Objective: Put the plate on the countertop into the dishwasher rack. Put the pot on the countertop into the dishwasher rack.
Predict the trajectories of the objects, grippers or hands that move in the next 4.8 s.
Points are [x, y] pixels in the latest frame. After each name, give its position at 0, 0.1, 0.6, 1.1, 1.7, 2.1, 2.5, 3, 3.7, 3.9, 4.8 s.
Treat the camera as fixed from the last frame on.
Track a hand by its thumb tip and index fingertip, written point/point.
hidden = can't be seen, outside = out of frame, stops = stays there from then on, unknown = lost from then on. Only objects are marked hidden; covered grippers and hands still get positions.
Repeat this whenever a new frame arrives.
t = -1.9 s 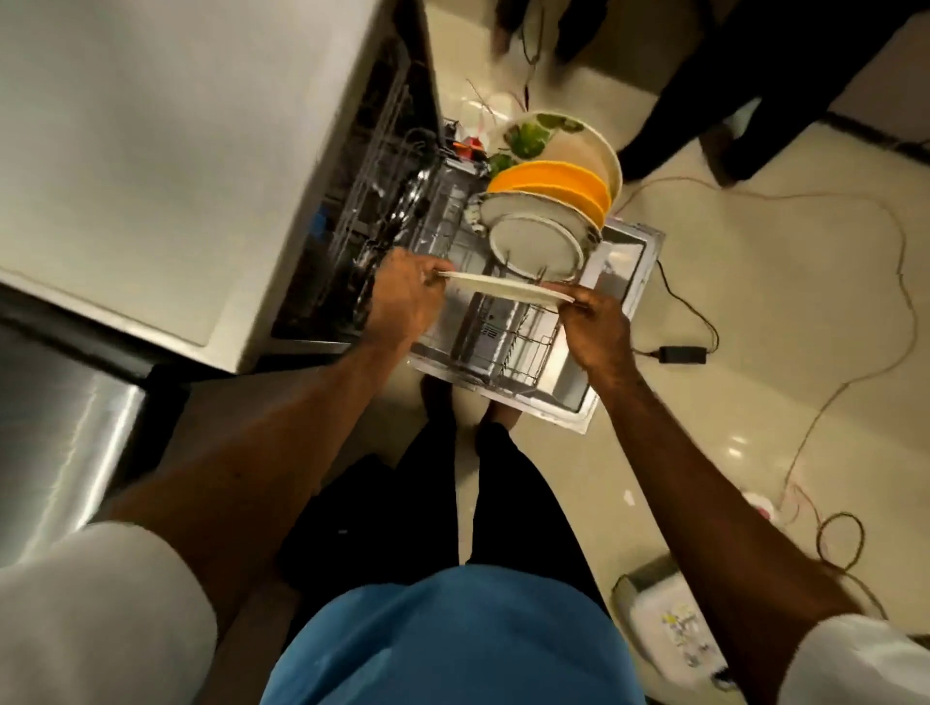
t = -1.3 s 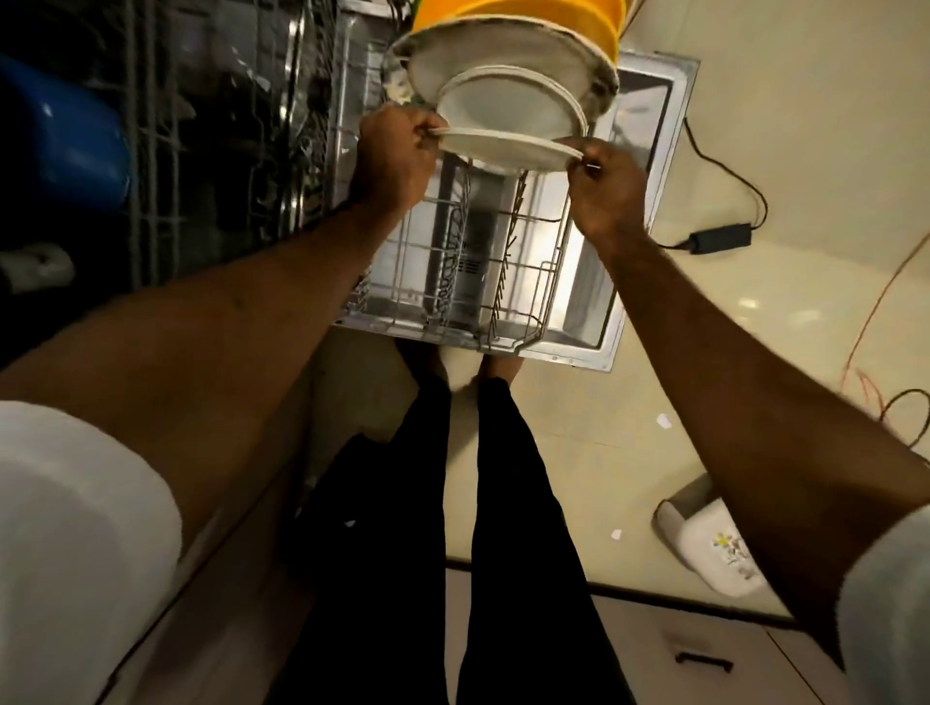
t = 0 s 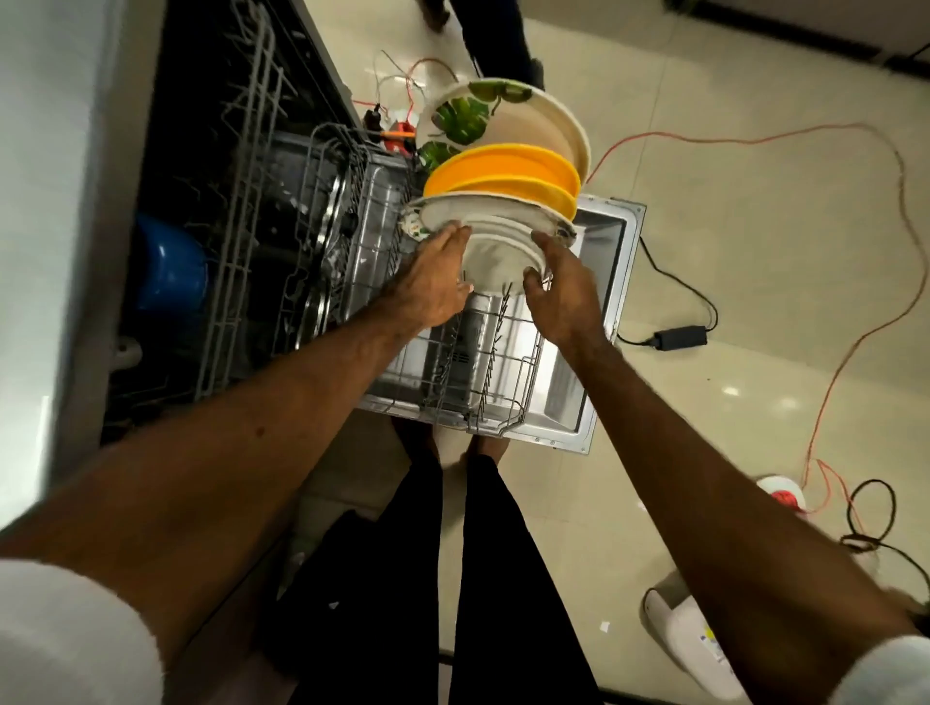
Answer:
left hand: [472, 286]/[463, 223] [470, 281]/[460, 211] [408, 331]/[355, 191] outside outside outside outside outside outside outside outside
right hand: [529, 271]/[537, 235] [529, 270]/[538, 228] [491, 301]/[502, 200] [91, 554]/[5, 365] outside outside outside outside outside outside unknown

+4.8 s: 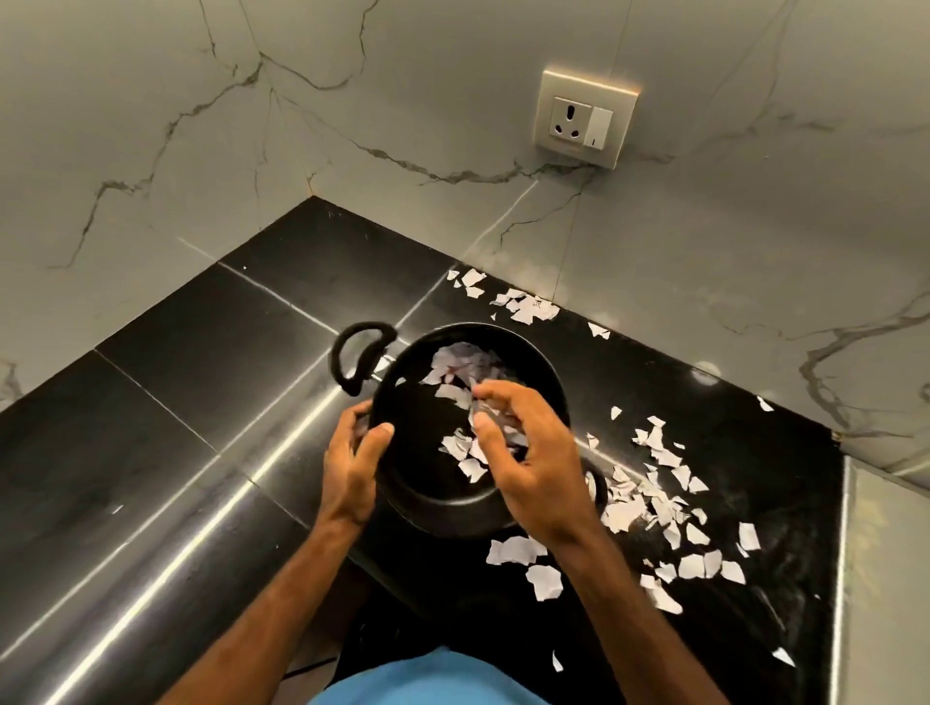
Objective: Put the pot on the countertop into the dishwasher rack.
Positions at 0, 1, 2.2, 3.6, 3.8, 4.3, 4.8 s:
blue pot with two black handles: [471, 427] [517, 437] [511, 414] [501, 394] [494, 380] [489, 384] [504, 452]
bunch of torn paper scraps: [472, 407] [494, 478] [509, 471] [528, 542] stops
left hand: [390, 425]/[389, 413] [448, 399]/[442, 373] [458, 387]/[437, 371] [464, 374]/[429, 331] [455, 361]/[417, 319] [426, 362]/[409, 354] [419, 417]/[425, 421]
right hand: [480, 418]/[478, 390] [489, 465]/[502, 431] [503, 449]/[510, 481] [498, 483]/[513, 501] [532, 467]/[533, 477] [526, 474]/[520, 457] [599, 546]/[640, 512]

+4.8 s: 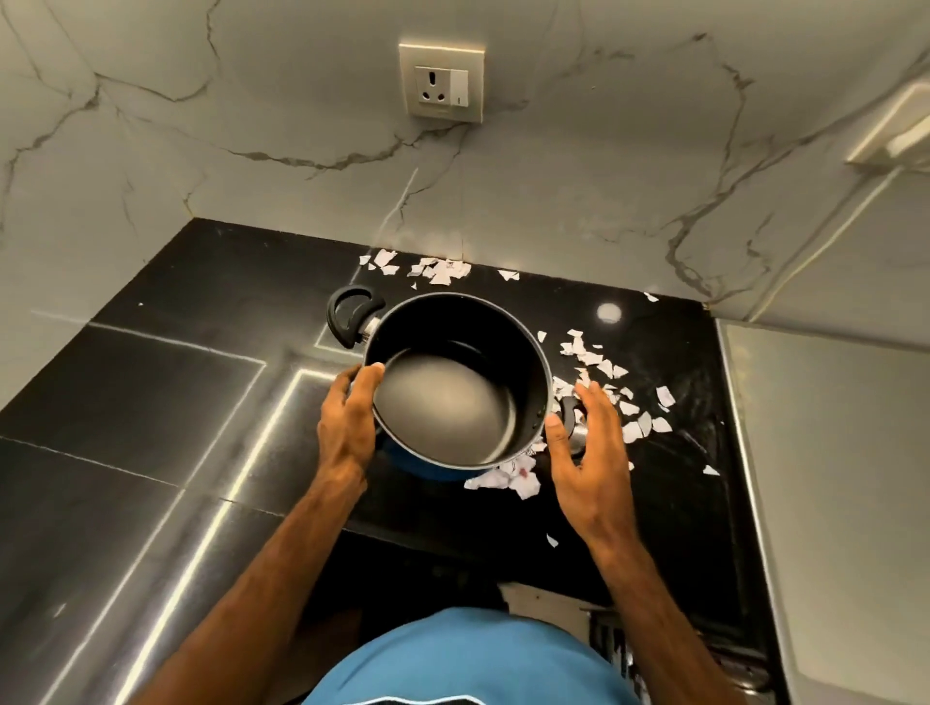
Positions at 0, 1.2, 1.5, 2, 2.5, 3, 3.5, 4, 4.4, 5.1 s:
blue pot with two black handles: [458, 384] outside outside outside outside outside outside outside outside outside
left hand: [376, 364]/[381, 372] outside/[590, 689] outside outside outside outside outside outside outside outside
right hand: [554, 417]/[578, 384] outside outside outside outside outside outside outside outside outside

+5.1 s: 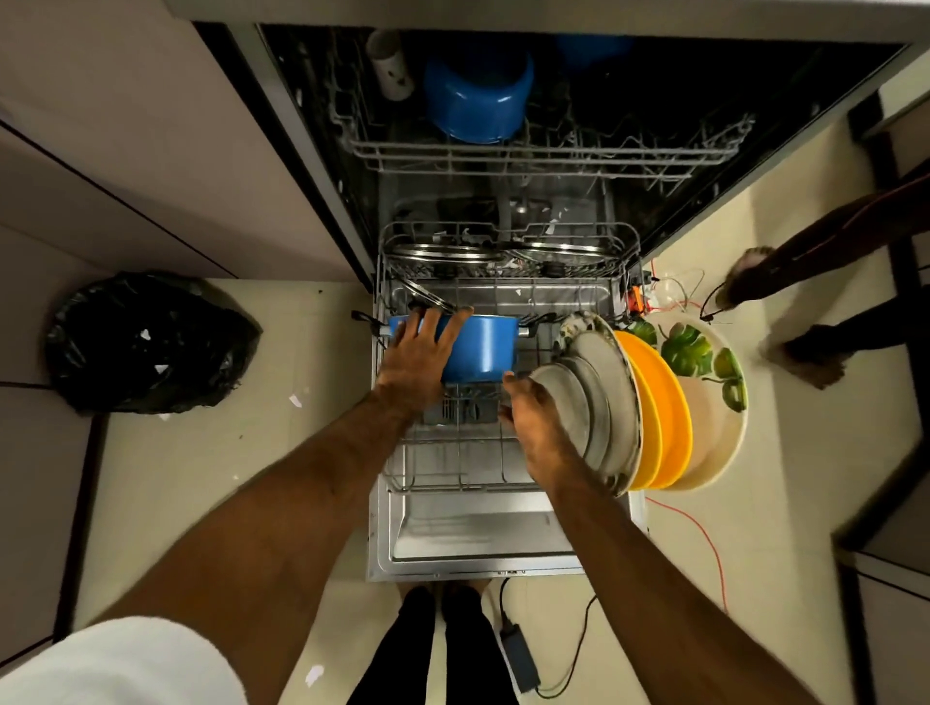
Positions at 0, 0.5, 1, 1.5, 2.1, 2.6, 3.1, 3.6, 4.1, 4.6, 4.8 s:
blue pot with two black handles: [459, 346] [469, 357] [468, 347] [466, 161] stops
lower wire dishwasher rack: [504, 356] [504, 356] [504, 356] [504, 356] [510, 363] [502, 296] [496, 224] [497, 220] [497, 211] [499, 181] [499, 177]
left hand: [437, 392]/[462, 308] [439, 398]/[478, 321] [447, 400]/[483, 330] [461, 538]/[481, 474] [488, 558]/[489, 487] [497, 478]/[486, 406] [485, 380]/[486, 311] [499, 375]/[501, 305] [499, 355]/[502, 296] [496, 299]/[501, 240] [485, 293]/[504, 234]
right hand: [506, 377]/[503, 383] [501, 408]/[506, 411] [501, 423]/[510, 421] [526, 527]/[538, 475] [533, 564]/[548, 493] [525, 469]/[543, 404] [526, 373]/[537, 310] [518, 371]/[536, 308] [526, 356]/[537, 295] [524, 296]/[533, 238] [532, 287]/[531, 232]

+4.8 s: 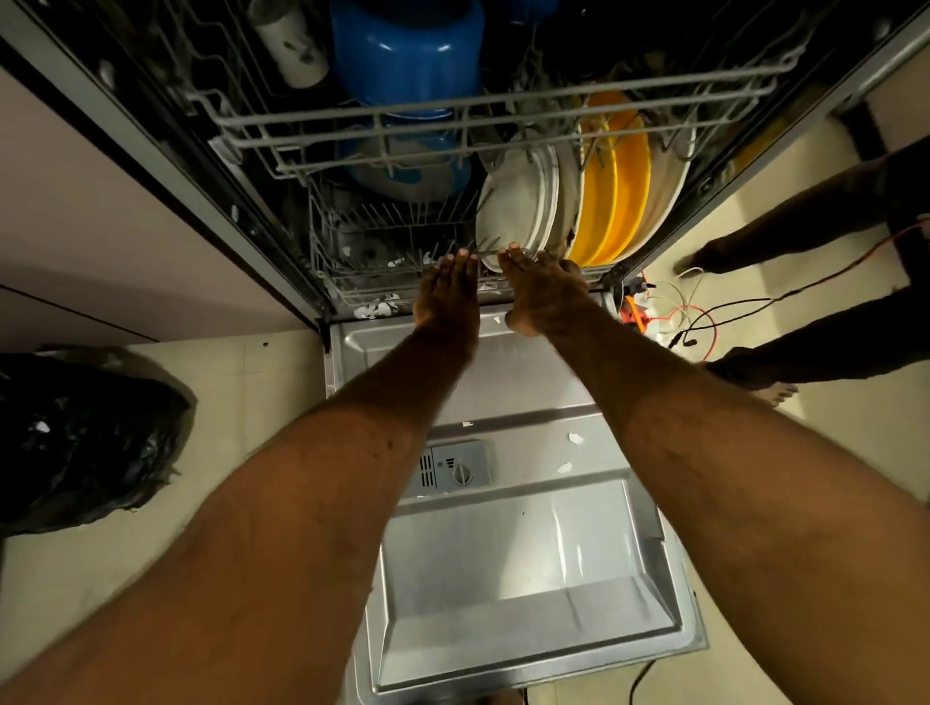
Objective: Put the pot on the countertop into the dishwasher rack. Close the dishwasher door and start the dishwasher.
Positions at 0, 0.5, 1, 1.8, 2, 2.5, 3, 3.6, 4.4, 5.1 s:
lower wire dishwasher rack: [456, 186] [458, 184] [458, 231] [458, 231] [458, 231] [458, 231] [458, 231] [458, 231] hidden hidden
steel dishwasher door: [504, 477] [504, 477] [504, 477] [504, 483] [503, 481] [514, 511] [570, 553] [814, 577] outside outside
left hand: [455, 329]/[469, 253] [466, 338]/[475, 259] [493, 512]/[499, 441] [491, 673]/[511, 611] [500, 674]/[511, 611] outside/[529, 646] outside/[570, 685] [542, 613]/[631, 172] outside outside
right hand: [513, 315]/[503, 246] [503, 339]/[514, 258] [534, 506]/[546, 429] [527, 683]/[531, 608] [532, 686]/[530, 606] outside/[545, 631] outside/[606, 694] outside/[760, 358] outside outside

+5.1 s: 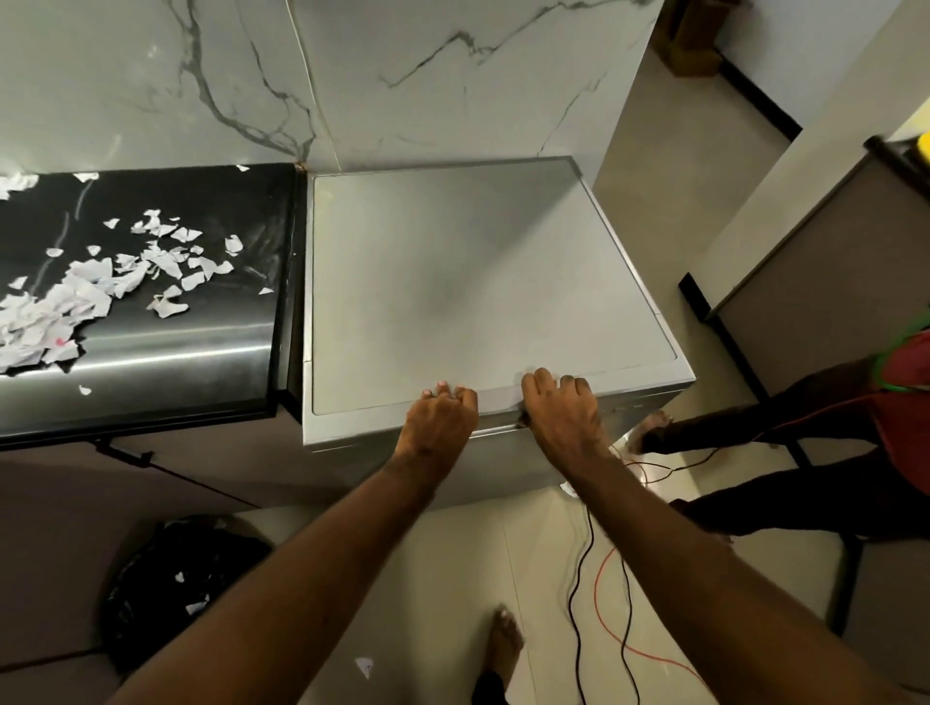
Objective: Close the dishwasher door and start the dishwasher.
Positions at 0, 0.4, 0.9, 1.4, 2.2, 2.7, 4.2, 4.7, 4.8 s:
left hand: [436, 448]/[445, 424] [448, 427]/[458, 377] [429, 368]/[410, 318] [385, 178]/[363, 118] [341, 22]/outside [332, 36]/outside [408, 410]/[385, 369] [423, 487]/[390, 422] [424, 480]/[380, 460]
right hand: [538, 416]/[545, 396] [514, 420]/[539, 395] [480, 318]/[490, 294] [440, 163]/[443, 137] [403, 38]/[411, 5] [403, 39]/[412, 9] [483, 381]/[486, 334] [497, 407]/[496, 354] [496, 418]/[498, 356]

